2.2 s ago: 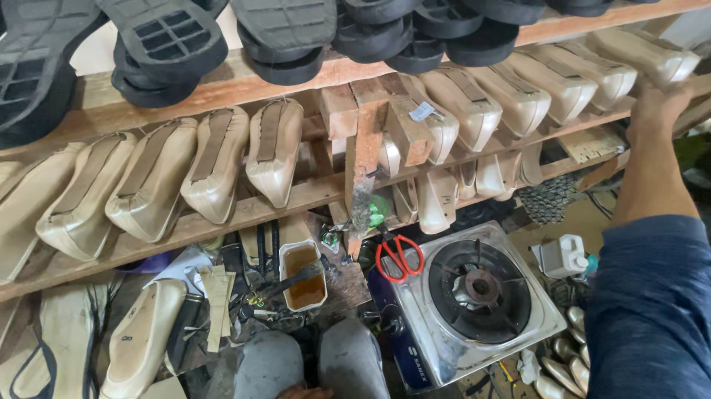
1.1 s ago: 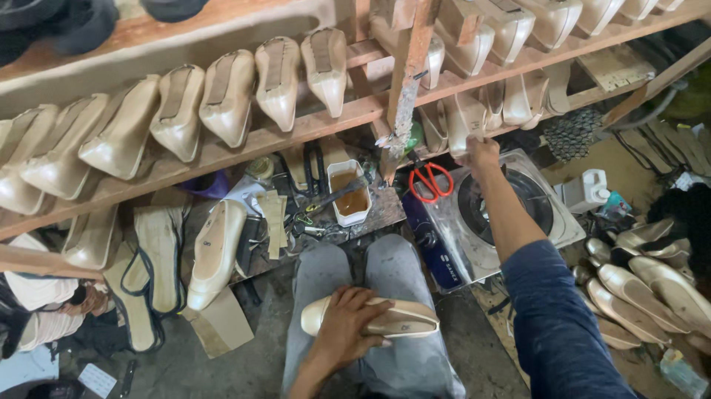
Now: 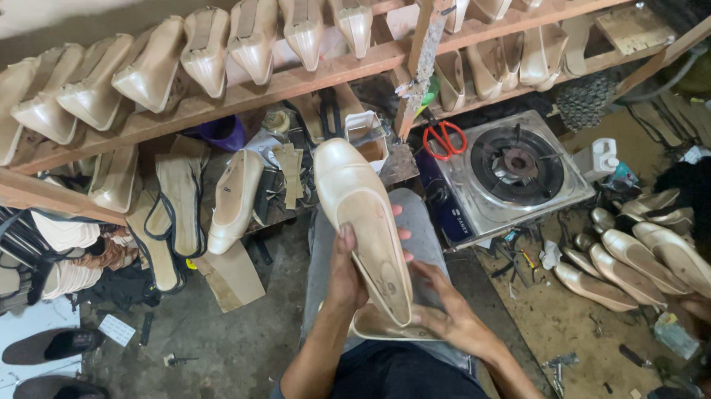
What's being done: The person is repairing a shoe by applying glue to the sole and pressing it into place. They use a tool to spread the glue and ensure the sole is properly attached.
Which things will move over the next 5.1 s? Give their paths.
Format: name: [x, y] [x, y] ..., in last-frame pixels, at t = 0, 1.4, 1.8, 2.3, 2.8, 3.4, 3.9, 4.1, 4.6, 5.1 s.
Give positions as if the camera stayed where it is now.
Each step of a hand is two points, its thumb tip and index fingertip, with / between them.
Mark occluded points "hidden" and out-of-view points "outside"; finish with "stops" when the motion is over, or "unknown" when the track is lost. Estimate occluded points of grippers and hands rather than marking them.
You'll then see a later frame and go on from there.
cream flat shoe: [387, 326] [471, 310] [447, 290] hidden hidden hidden hidden hidden hidden hidden
cream square-toe flat shoe: [362, 227] [380, 257] [376, 255] [365, 253] [375, 231] [368, 255] [374, 259] [370, 256] [352, 252] [338, 249]
red-handled scissors: [441, 134] [441, 134] [441, 134] [441, 134] [441, 134] [411, 117] [421, 117] [464, 147] [462, 155] [462, 155]
glue brush with yellow-tipped handle: [364, 139] [364, 139] [364, 139] [364, 139] [364, 139] [364, 139] [364, 139] [364, 139] [364, 139] [330, 115]
left hand: [345, 225]/[383, 201] [343, 241]/[391, 231] [333, 233]/[380, 226] [323, 232]/[368, 220] [271, 237]/[318, 214] [292, 238]/[343, 213] [303, 236]/[350, 215] [292, 239]/[342, 216] [282, 233]/[333, 218] [261, 233]/[312, 215]
right hand: [414, 325]/[413, 273] [470, 321]/[475, 286] [429, 285]/[429, 275] [435, 264]/[436, 256] [417, 234]/[414, 203] [392, 93]/[397, 82] [401, 112]/[410, 94] [444, 135]/[458, 121] [417, 138]/[419, 127] [318, 108]/[313, 96]

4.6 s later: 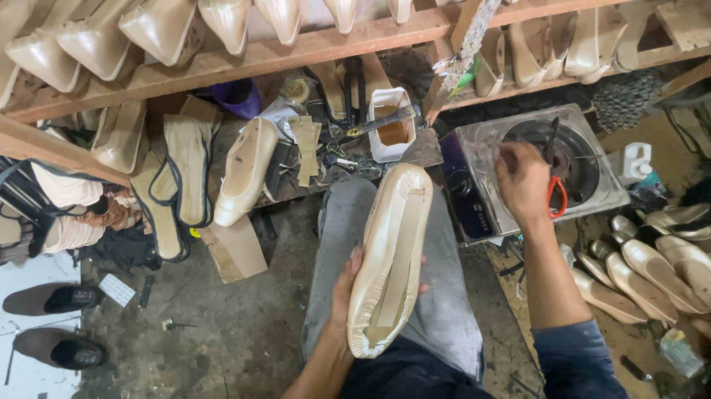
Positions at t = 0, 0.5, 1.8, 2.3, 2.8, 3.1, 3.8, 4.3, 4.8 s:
cream square-toe flat shoe: [391, 259] [367, 259] [343, 254] [334, 246] [340, 231] [344, 231] [340, 231] [334, 229] [331, 227]
glue brush with yellow-tipped handle: [382, 120] [384, 109] [405, 101] [423, 94] [493, 165] [462, 202] [452, 213] [452, 233] [446, 272]
left hand: [351, 251]/[402, 236] [326, 249]/[380, 231] [304, 243]/[358, 226] [298, 235]/[349, 220] [299, 223]/[354, 209] [300, 231]/[359, 215] [297, 232]/[356, 219] [289, 234]/[352, 221] [289, 229]/[338, 217]
right hand: [495, 152]/[500, 140] [388, 108]/[385, 94] [376, 114]/[387, 105] [397, 122]/[409, 112] [412, 182]/[416, 167] [388, 211]/[394, 196] [375, 213]/[375, 199] [376, 229]/[367, 217] [365, 275]/[359, 241]

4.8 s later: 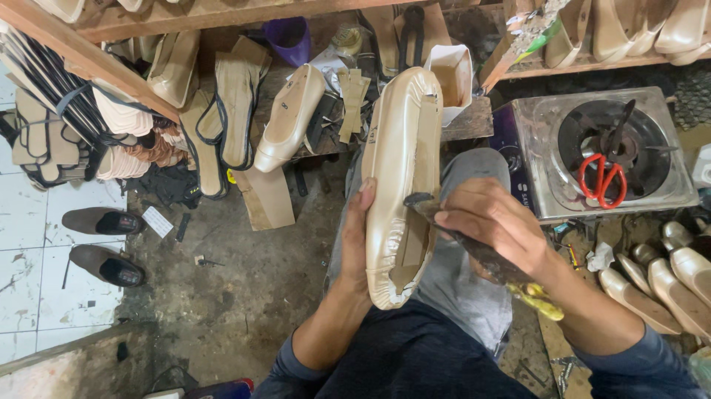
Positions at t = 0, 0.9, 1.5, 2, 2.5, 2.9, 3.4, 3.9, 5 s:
cream square-toe flat shoe: [403, 188] [398, 188] [378, 177] [360, 168] [398, 166] [414, 183] [412, 183] [408, 183] [411, 192]
glue brush with yellow-tipped handle: [483, 255] [473, 281] [512, 60] [459, 41] [530, 169] [525, 228] [514, 244] [491, 268] [474, 330]
left hand: [365, 184]/[409, 180] [358, 187]/[405, 182] [347, 182]/[372, 158] [321, 173]/[337, 140] [359, 187]/[368, 137] [376, 211]/[377, 145] [376, 210]/[375, 144] [373, 200]/[376, 144] [380, 187]/[391, 147]
right hand: [444, 236]/[446, 203] [434, 254]/[431, 225] [465, 82]/[470, 68] [447, 72]/[458, 66] [472, 168]/[479, 153] [464, 221]/[471, 205] [455, 227]/[461, 210] [445, 250]/[447, 225] [438, 294]/[426, 270]

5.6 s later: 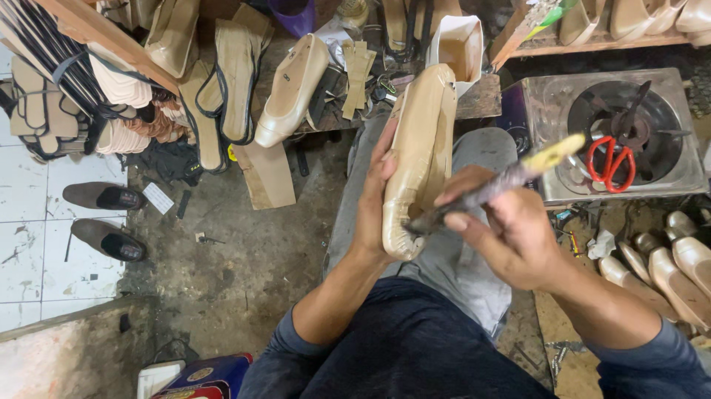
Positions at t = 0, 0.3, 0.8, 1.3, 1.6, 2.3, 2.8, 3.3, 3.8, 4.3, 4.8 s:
cream square-toe flat shoe: [420, 162] [421, 163] [420, 165] [420, 167] [405, 172] [360, 129] [379, 135] [429, 133] [430, 144] [428, 144] [431, 150]
glue brush with yellow-tipped handle: [495, 185] [482, 170] [483, 149] [497, 127] [471, 191] [454, 21] [504, 4] [540, 208] [554, 199] [530, 233] [525, 242]
left hand: [389, 158]/[400, 120] [391, 162]/[403, 122] [389, 164]/[400, 123] [385, 167]/[397, 123] [370, 163]/[388, 131] [378, 169]/[325, 113] [403, 184]/[346, 123] [454, 197]/[395, 146] [456, 208]/[397, 150] [451, 209]/[394, 147] [448, 213]/[398, 146]
right hand: [449, 227]/[443, 209] [451, 206]/[446, 190] [451, 194]/[448, 181] [464, 168]/[461, 155] [442, 188]/[440, 172] [446, 44]/[456, 32] [478, 37]/[478, 41] [469, 181]/[481, 161] [470, 181]/[477, 164] [460, 188]/[464, 174] [456, 201]/[461, 174]

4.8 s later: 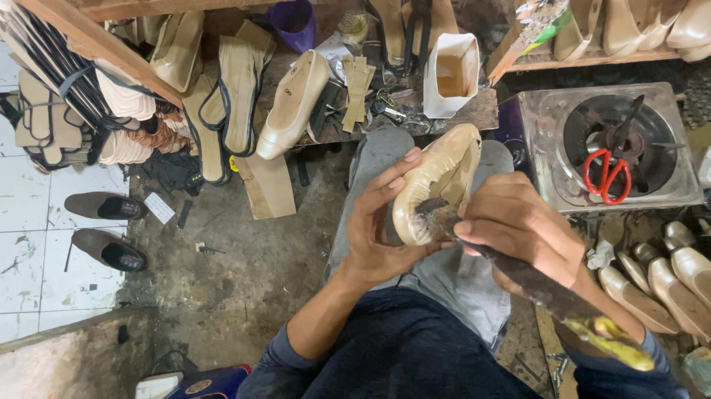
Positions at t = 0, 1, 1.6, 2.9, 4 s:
cream square-toe flat shoe: [437, 184] [433, 208] [428, 208] [426, 238] [417, 235]
glue brush with yellow-tipped handle: [535, 286] [533, 273] [523, 278] [503, 274] [484, 274]
left hand: [454, 245]/[404, 182] [450, 259]/[412, 178] [443, 252]/[409, 164] [394, 222]/[417, 162] [384, 208]/[406, 168]
right hand: [464, 239]/[470, 215] [468, 243]/[469, 220] [455, 233]/[464, 213] [446, 234]/[456, 210] [442, 242]/[441, 214]

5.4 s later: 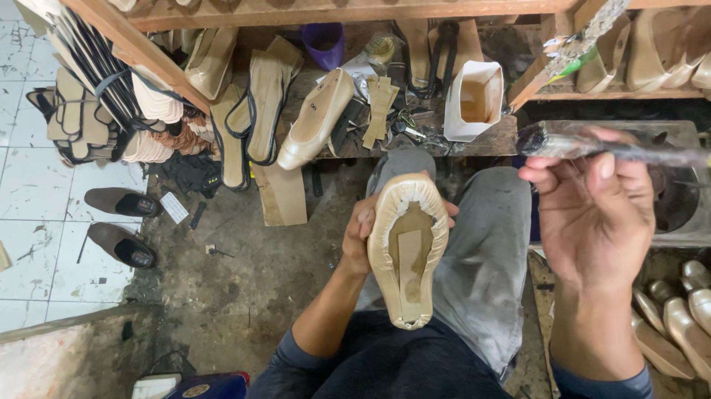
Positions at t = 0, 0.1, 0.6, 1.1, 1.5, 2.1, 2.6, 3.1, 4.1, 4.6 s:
cream square-toe flat shoe: [408, 250] [404, 238] [403, 201] [406, 214] [380, 195] [390, 222] [439, 225] [445, 243] stops
glue brush with yellow-tipped handle: [613, 150] [593, 123] [513, 192] [483, 257] [581, 72] [499, 60] [544, 191] [569, 195] [549, 242] [520, 262]
left hand: [361, 222]/[426, 176] [362, 211]/[422, 167] [381, 198]/[404, 151] [390, 217]/[401, 161] [312, 165]/[356, 135] [344, 174]/[390, 166] [405, 194]/[418, 150] [413, 213]/[425, 164] [415, 205]/[438, 164] [424, 203]/[434, 161]
right hand: [603, 165]/[587, 150] [583, 135]/[565, 124] [454, 179]/[462, 160] [432, 212]/[442, 194] [515, 92]/[520, 79] [484, 90]/[499, 81] [478, 180]/[492, 164] [498, 192]/[509, 179] [486, 216]/[492, 194] [477, 232]/[483, 202]

